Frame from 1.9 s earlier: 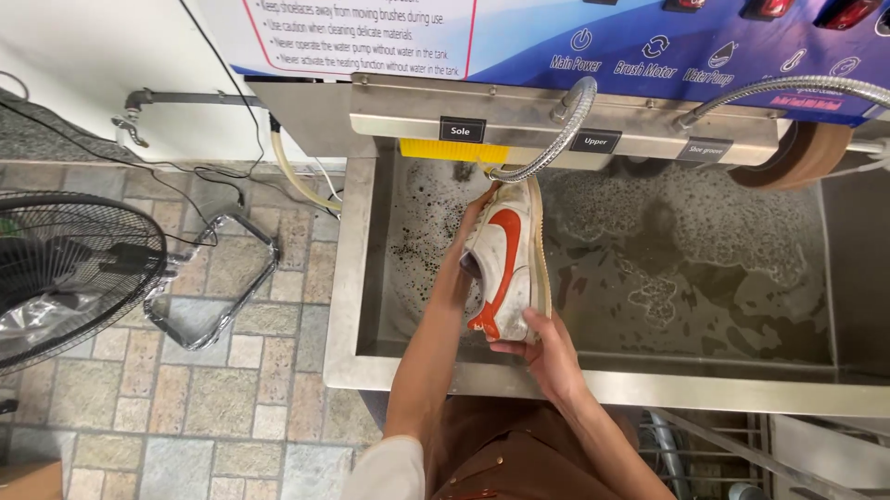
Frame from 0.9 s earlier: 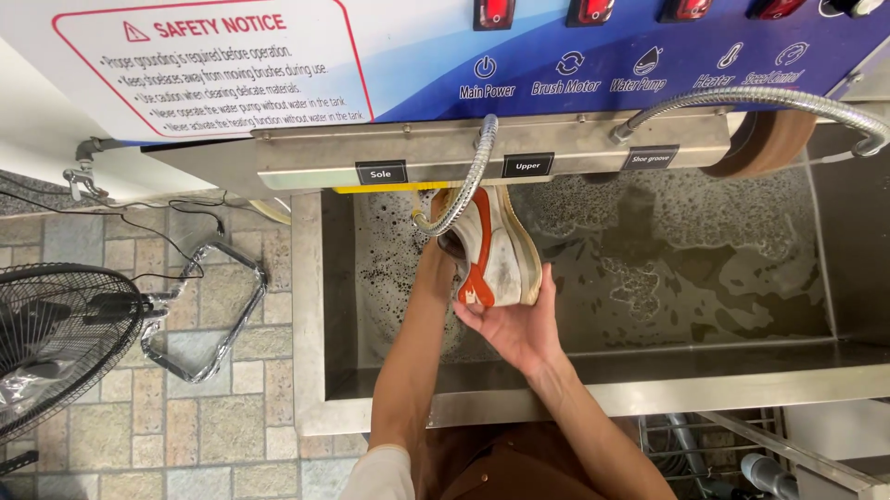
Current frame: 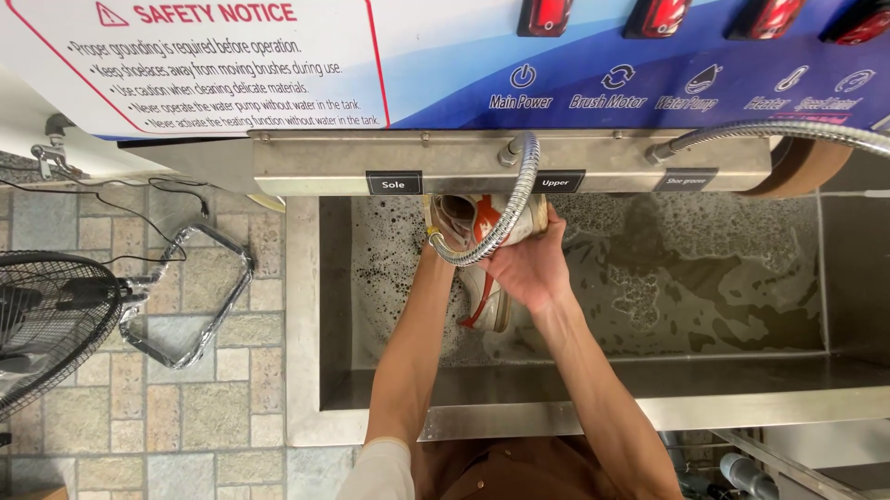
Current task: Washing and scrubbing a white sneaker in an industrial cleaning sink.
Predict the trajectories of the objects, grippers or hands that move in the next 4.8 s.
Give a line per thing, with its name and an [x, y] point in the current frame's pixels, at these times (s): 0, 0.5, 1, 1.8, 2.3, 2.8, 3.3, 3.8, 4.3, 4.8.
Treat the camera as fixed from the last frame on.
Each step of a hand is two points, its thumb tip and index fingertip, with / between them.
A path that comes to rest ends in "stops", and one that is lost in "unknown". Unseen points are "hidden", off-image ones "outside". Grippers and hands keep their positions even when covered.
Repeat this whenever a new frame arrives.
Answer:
white sneaker with orange swoosh: [489, 222] [506, 265] [508, 309] [534, 304] [551, 301] [541, 298] [539, 290] [531, 274] [515, 249] [503, 234]
left hand: [436, 200]/[466, 195] [430, 223]/[463, 215] [419, 237]/[467, 217] [485, 220]/[505, 213] [499, 210]/[498, 202] [477, 211]/[498, 196] [477, 205]/[511, 205] [463, 207]/[494, 204] [453, 210]/[485, 199] [440, 216]/[481, 212]
right hand: [552, 200]/[486, 197] [563, 268]/[515, 261] [590, 331]/[538, 315] [581, 362]/[532, 343] [585, 353]/[545, 345] [587, 344]/[532, 327] [591, 325]/[541, 305] [585, 292]/[531, 266] [571, 253]/[519, 232] [558, 226]/[499, 207]

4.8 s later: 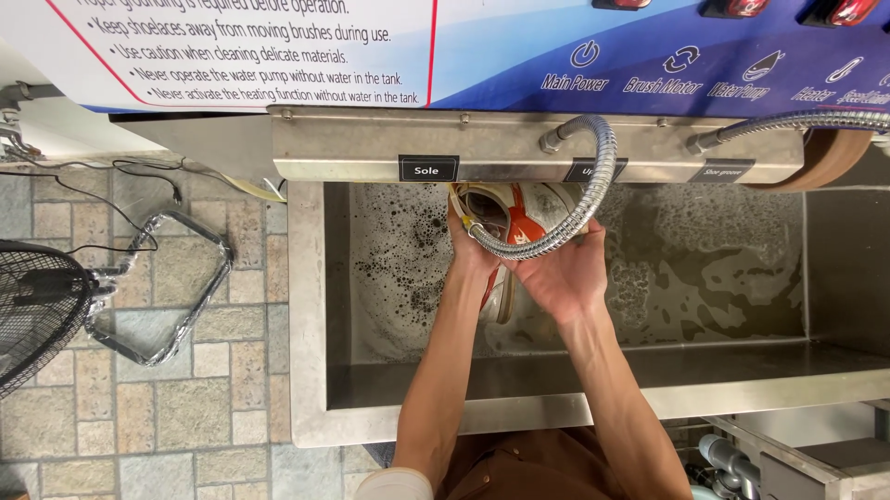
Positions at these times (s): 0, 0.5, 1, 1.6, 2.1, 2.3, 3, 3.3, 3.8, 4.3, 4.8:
white sneaker with orange swoosh: [520, 215] [517, 207] [516, 209] [514, 206] [551, 243] [546, 279] [548, 280] [550, 299] [510, 324] [512, 265] [509, 213]
left hand: [449, 196]/[491, 193] [461, 184]/[488, 172] [457, 188]/[483, 176] [466, 188]/[502, 180] [444, 193]/[470, 194] [465, 201]/[475, 199] [448, 285]/[456, 275] [449, 303]/[445, 277] [444, 255]/[422, 242] [447, 197]/[485, 193] [440, 179]/[467, 179]
right hand: [588, 208]/[526, 186] [559, 193]/[522, 178] [583, 205]/[523, 182] [573, 200]/[524, 177] [626, 262]/[576, 249] [637, 296]/[584, 287] [635, 300]/[629, 255] [656, 315]/[631, 275] [587, 369]/[553, 324] [556, 310]/[566, 269] [553, 218]/[558, 208]

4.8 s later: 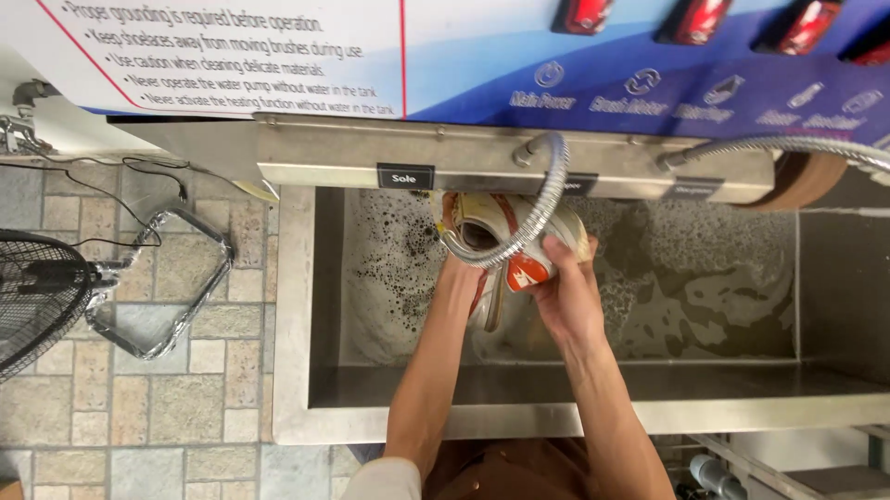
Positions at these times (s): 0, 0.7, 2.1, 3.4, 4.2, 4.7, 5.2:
white sneaker with orange swoosh: [515, 233] [514, 233] [542, 330] [550, 327] stops
left hand: [448, 199]/[475, 199] [466, 195]/[487, 188] [503, 292]/[483, 266] [507, 295]/[494, 282] [509, 296]/[495, 283] stops
right hand: [555, 240]/[561, 230] [546, 233]/[558, 231] [605, 365]/[590, 334] [583, 399]/[601, 339] stops

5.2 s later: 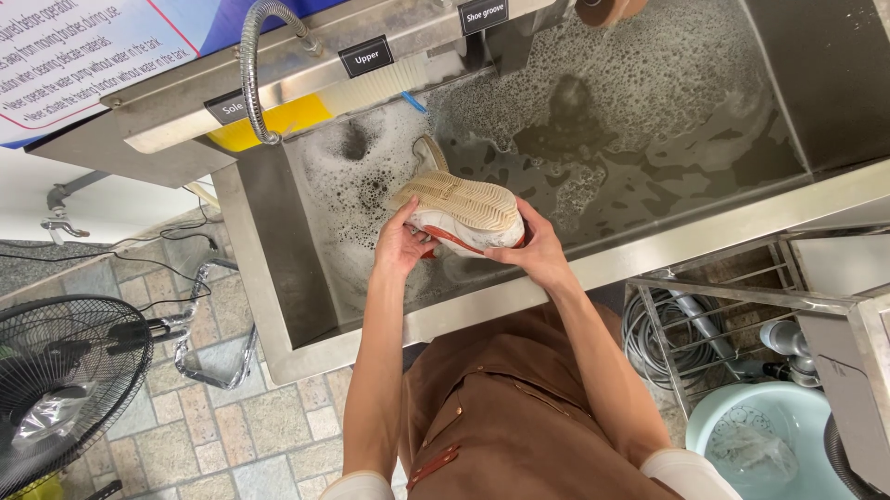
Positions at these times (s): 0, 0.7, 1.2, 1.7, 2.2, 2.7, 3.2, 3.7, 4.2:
white sneaker with orange swoosh: [456, 211] [408, 193] [371, 189] [392, 204] [428, 197] [447, 161] [462, 175] stops
flexible metal water hose: [249, 53] [249, 53] [249, 53] [242, 67] [273, 47] [292, 50] stops
left hand: [414, 199]/[418, 204] [421, 197]/[389, 151] [336, 151]/[351, 157] [351, 159]/[362, 165] [385, 149]/[405, 157] [424, 128]/[422, 143] [422, 130]/[419, 135] [423, 133]/[422, 133] [420, 148]/[432, 139]
right hand: [485, 255]/[496, 196] [402, 198]/[393, 144] [363, 155]/[376, 129] [251, 152]/[252, 144] [301, 130]/[289, 101] [436, 182]/[467, 116] [458, 221]/[484, 198] stops

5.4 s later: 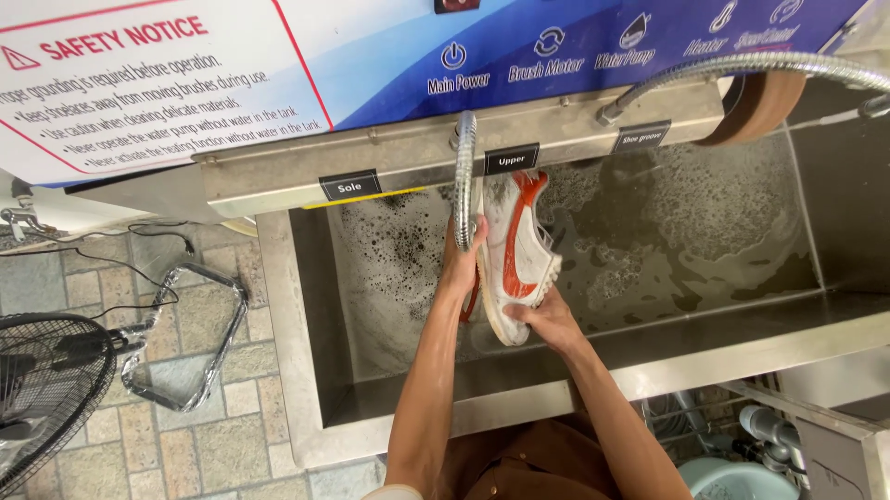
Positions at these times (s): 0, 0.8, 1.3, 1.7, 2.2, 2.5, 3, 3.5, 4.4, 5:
white sneaker with orange swoosh: [515, 253] [510, 251] [509, 251] [510, 251] [506, 234] [500, 226] [492, 219] [495, 210] [497, 210] [499, 203]
left hand: [485, 223]/[481, 217] [479, 221]/[466, 195] [478, 222]/[471, 197] [477, 228]/[471, 219] [499, 232]/[469, 198] [506, 238]/[462, 185] [495, 233]/[451, 188] [503, 236]/[477, 186] [487, 230]/[486, 220] [477, 224]/[476, 213]
right hand: [507, 310]/[520, 271] [506, 308]/[514, 270] [504, 308]/[514, 269] [504, 306]/[519, 263] [512, 244]/[553, 211] [508, 211]/[504, 207] [493, 210]/[491, 202] [494, 208]/[498, 196] [494, 208]/[497, 211] [500, 229]/[504, 212]

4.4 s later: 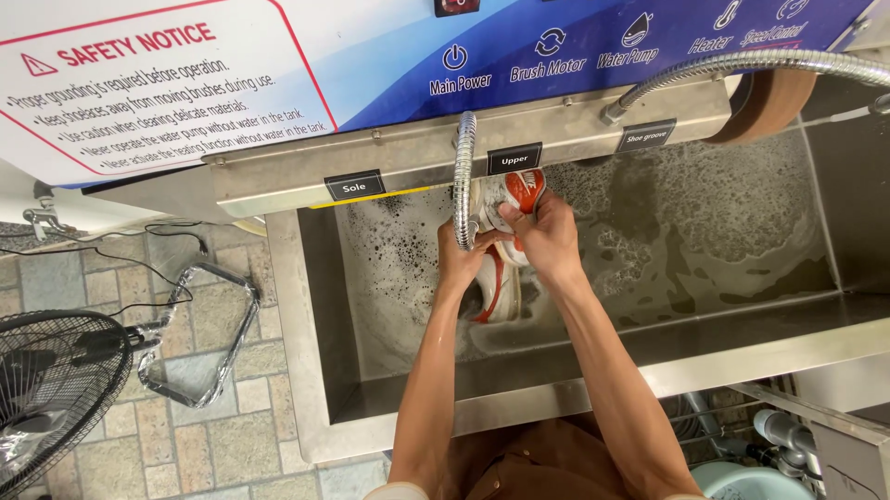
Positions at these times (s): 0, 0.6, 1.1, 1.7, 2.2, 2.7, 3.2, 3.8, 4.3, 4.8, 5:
white sneaker with orange swoosh: [506, 208] [508, 201] [505, 204] [503, 200] [513, 236] [485, 261] [494, 225] [498, 203] [484, 201] [498, 210] [513, 231]
left hand: [496, 228]/[495, 218] [487, 222]/[485, 212] [499, 225]/[497, 220] [492, 222]/[484, 205] [511, 237]/[487, 193] [474, 218]/[457, 202] [497, 245]/[464, 195] [484, 220]/[451, 185] [475, 216]/[462, 193] [482, 226]/[454, 193] [487, 229]/[480, 199]
right hand: [504, 206]/[506, 209] [509, 227]/[513, 210] [506, 207]/[511, 206] [505, 212]/[508, 202] [515, 199]/[513, 188] [493, 207]/[491, 183] [508, 233]/[506, 205] [502, 220]/[503, 197] [483, 209]/[482, 198] [497, 238]/[500, 220] [527, 280]/[524, 269]

